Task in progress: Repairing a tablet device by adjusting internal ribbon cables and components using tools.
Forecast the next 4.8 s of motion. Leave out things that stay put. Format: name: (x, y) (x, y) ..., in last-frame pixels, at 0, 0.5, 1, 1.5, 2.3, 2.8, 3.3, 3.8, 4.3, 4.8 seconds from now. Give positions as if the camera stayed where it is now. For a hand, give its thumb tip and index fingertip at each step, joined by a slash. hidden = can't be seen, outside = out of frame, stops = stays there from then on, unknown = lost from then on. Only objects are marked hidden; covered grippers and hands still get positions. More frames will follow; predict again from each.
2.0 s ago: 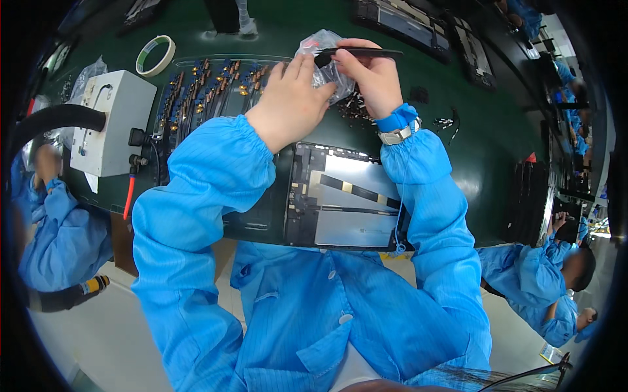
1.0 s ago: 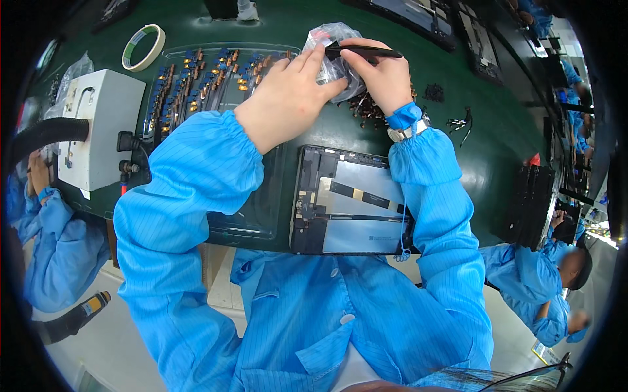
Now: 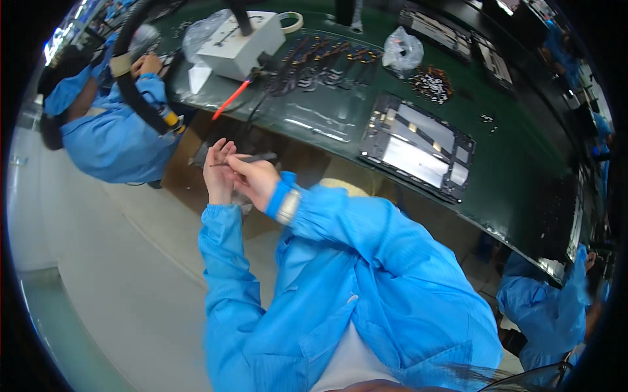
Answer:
black tweezers: (247, 159) (268, 133) (480, 114) (458, 121) (461, 123) (458, 125) (459, 124) (502, 128) (512, 199) (514, 210)
left hand: (211, 149)/(224, 141) (233, 141)/(245, 134) (421, 130)/(426, 104) (419, 127)/(427, 111) (416, 127)/(429, 109) unknown
right hand: (231, 158)/(227, 160) (250, 137)/(243, 133) (465, 112)/(461, 105) (441, 122)/(441, 116) (444, 123)/(443, 117) (441, 125)/(438, 119) (442, 124)/(440, 116) (494, 124)/(492, 117) (502, 198)/(497, 195) (503, 205)/(497, 204)

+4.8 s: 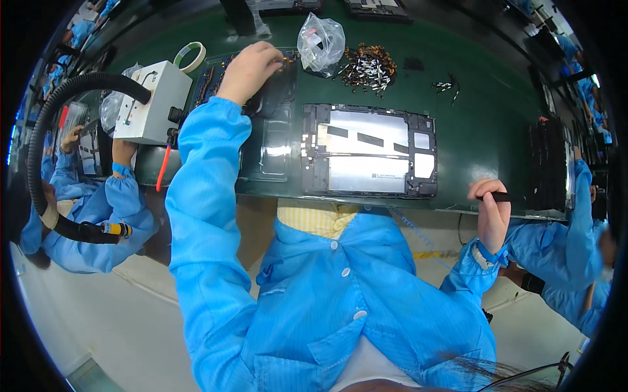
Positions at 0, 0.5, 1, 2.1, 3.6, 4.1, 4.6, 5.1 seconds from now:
black tweezers: (498, 197) (405, 192) (410, 191) (374, 222) (399, 239) (364, 259) (391, 271) (411, 256)
black ribbon cable with connector: hidden (342, 163) (379, 149) (339, 193) (365, 186) (336, 199) (360, 227) (371, 213)
left hand: (276, 65)/(277, 59) (324, 203)/(340, 201) (380, 201)/(390, 189) (223, 195)/(220, 189) (363, 191)/(357, 187) (324, 197)/(321, 191) (240, 179)/(240, 173) (237, 192)/(243, 181)
right hand: (484, 194)/(478, 194) (381, 199)/(362, 185) (377, 192)/(369, 180) (357, 220)/(350, 206) (367, 200)/(372, 188) (338, 213)/(341, 200) (361, 228)/(365, 222) (380, 219)/(381, 212)

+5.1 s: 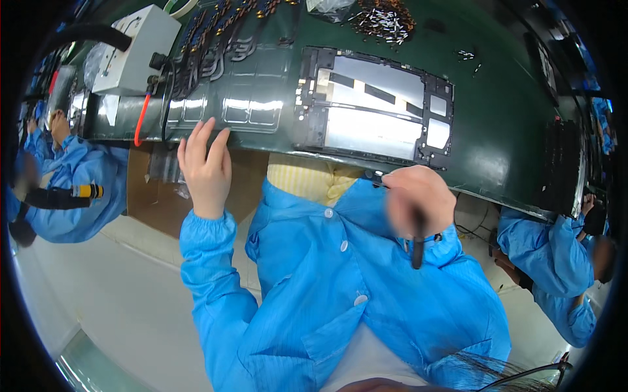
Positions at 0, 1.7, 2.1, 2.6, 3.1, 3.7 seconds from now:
black tweezers: (418, 238) (448, 103) (466, 90) (454, 114) (445, 113) (460, 100)
black ribbon cable with connector: (376, 178) (409, 84) (417, 81) (414, 87) (414, 88) (430, 87)
left hand: (220, 144)/(226, 132) (349, 73)/(397, 51) (347, 75)/(386, 70) (358, 82)/(385, 76) (350, 84)/(384, 82) (379, 93)/(389, 89)
right hand: (385, 187)/(389, 179) (446, 105)/(450, 92) (450, 87)/(451, 78) (446, 103)/(450, 92) (444, 103)/(448, 92) (452, 85)/(460, 70)

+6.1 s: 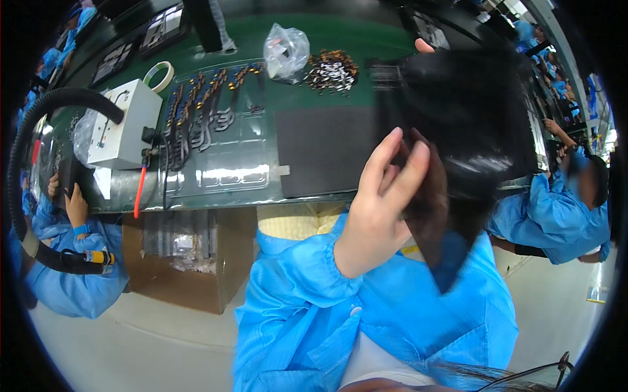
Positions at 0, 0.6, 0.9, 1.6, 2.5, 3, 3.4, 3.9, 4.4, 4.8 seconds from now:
black tweezers: hidden (352, 127) (412, 135) hidden hidden hidden hidden (447, 106) (453, 109) (443, 130)
open tablet with exposed battery: (451, 147) (339, 152) (342, 153) (389, 90) (292, 11) (275, 9) stops
open tablet with exposed battery: hidden (402, 17) (402, 17) (402, 17) (402, 17) (402, 17) (402, 17) (390, 21) (381, 7) (395, 60)
left hand: (424, 199)/(430, 155) (351, 200)/(364, 195) (287, 215)/(273, 194) (340, 195)/(334, 161) (338, 184)/(343, 167) (331, 182)/(336, 167) (397, 103)/(391, 90) (382, 31)/(381, 32) (378, 8)/(369, 13) (339, 55)/(344, 56)
right hand: (417, 81)/(414, 61) (367, 127)/(344, 109) (408, 139)/(404, 119) (462, 125)/(454, 112) (336, 11)/(342, 15) (414, 12)/(397, 9) (487, 75)/(480, 68) (439, 99)/(436, 93) (444, 99)/(442, 95) (455, 99)/(452, 95)

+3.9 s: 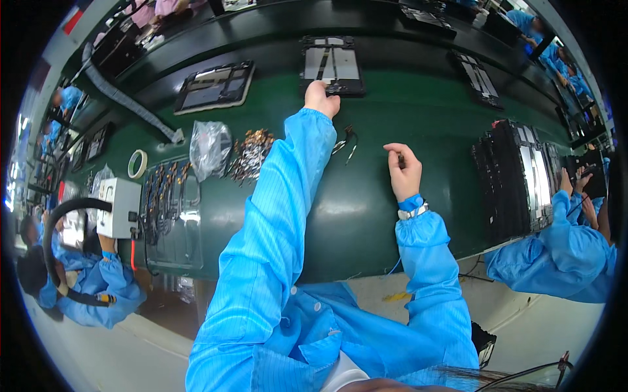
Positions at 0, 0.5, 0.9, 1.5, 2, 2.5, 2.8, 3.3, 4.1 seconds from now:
black tweezers: (401, 161) (409, 163) (388, 196) (351, 249) (339, 268) (303, 242) (206, 127) (239, 130) (238, 129)
open tablet with exposed battery: (331, 66) (325, 48) (299, 136) (269, 233) stops
left hand: (327, 79)/(327, 79) (320, 51)/(316, 58) (223, 160)/(240, 152) (221, 239)/(215, 215) (227, 275)/(214, 249) (207, 257)/(201, 236) (220, 176)/(219, 151) (231, 179)/(234, 156) (220, 173)/(226, 152)
right hand: (390, 154)/(386, 147) (397, 152)/(393, 148) (410, 151)/(406, 145) (341, 250)/(343, 230) (330, 270)/(338, 236) (288, 222)/(289, 221) (194, 136)/(195, 131) (230, 139)/(231, 132) (229, 137)/(229, 131)

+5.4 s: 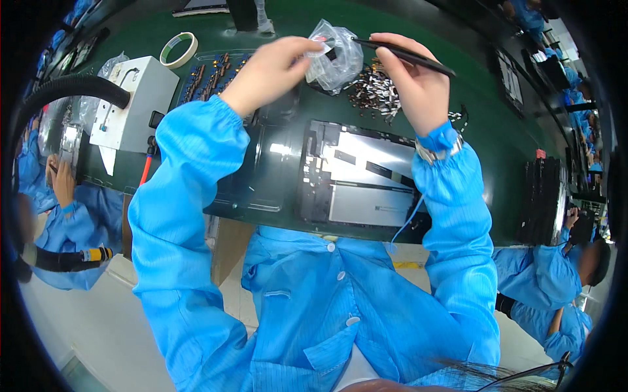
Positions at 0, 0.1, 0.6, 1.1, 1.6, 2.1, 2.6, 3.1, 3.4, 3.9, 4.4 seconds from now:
black tweezers: (407, 56) (435, 98) (402, 200) (400, 285) (334, 257) (300, 250) (301, 250) (308, 246) (351, 306) (382, 275) (350, 285)
left hand: (316, 68)/(325, 49) (309, 45)/(320, 31) (250, 185)/(266, 136) (295, 256)/(305, 257) (258, 243)/(280, 221) (251, 232)/(269, 212) (256, 238)/(275, 215) (244, 242)/(260, 216) (254, 255)/(279, 225) unknown
right hand: (378, 54)/(374, 40) (390, 92)/(387, 72) (371, 201)/(372, 179) (380, 285)/(371, 274) (322, 263)/(313, 252) (292, 257)/(286, 250) (293, 258)/(287, 250) (298, 255)/(293, 247) (333, 302)/(330, 295) (361, 281)/(357, 265) (331, 288)/(321, 276)

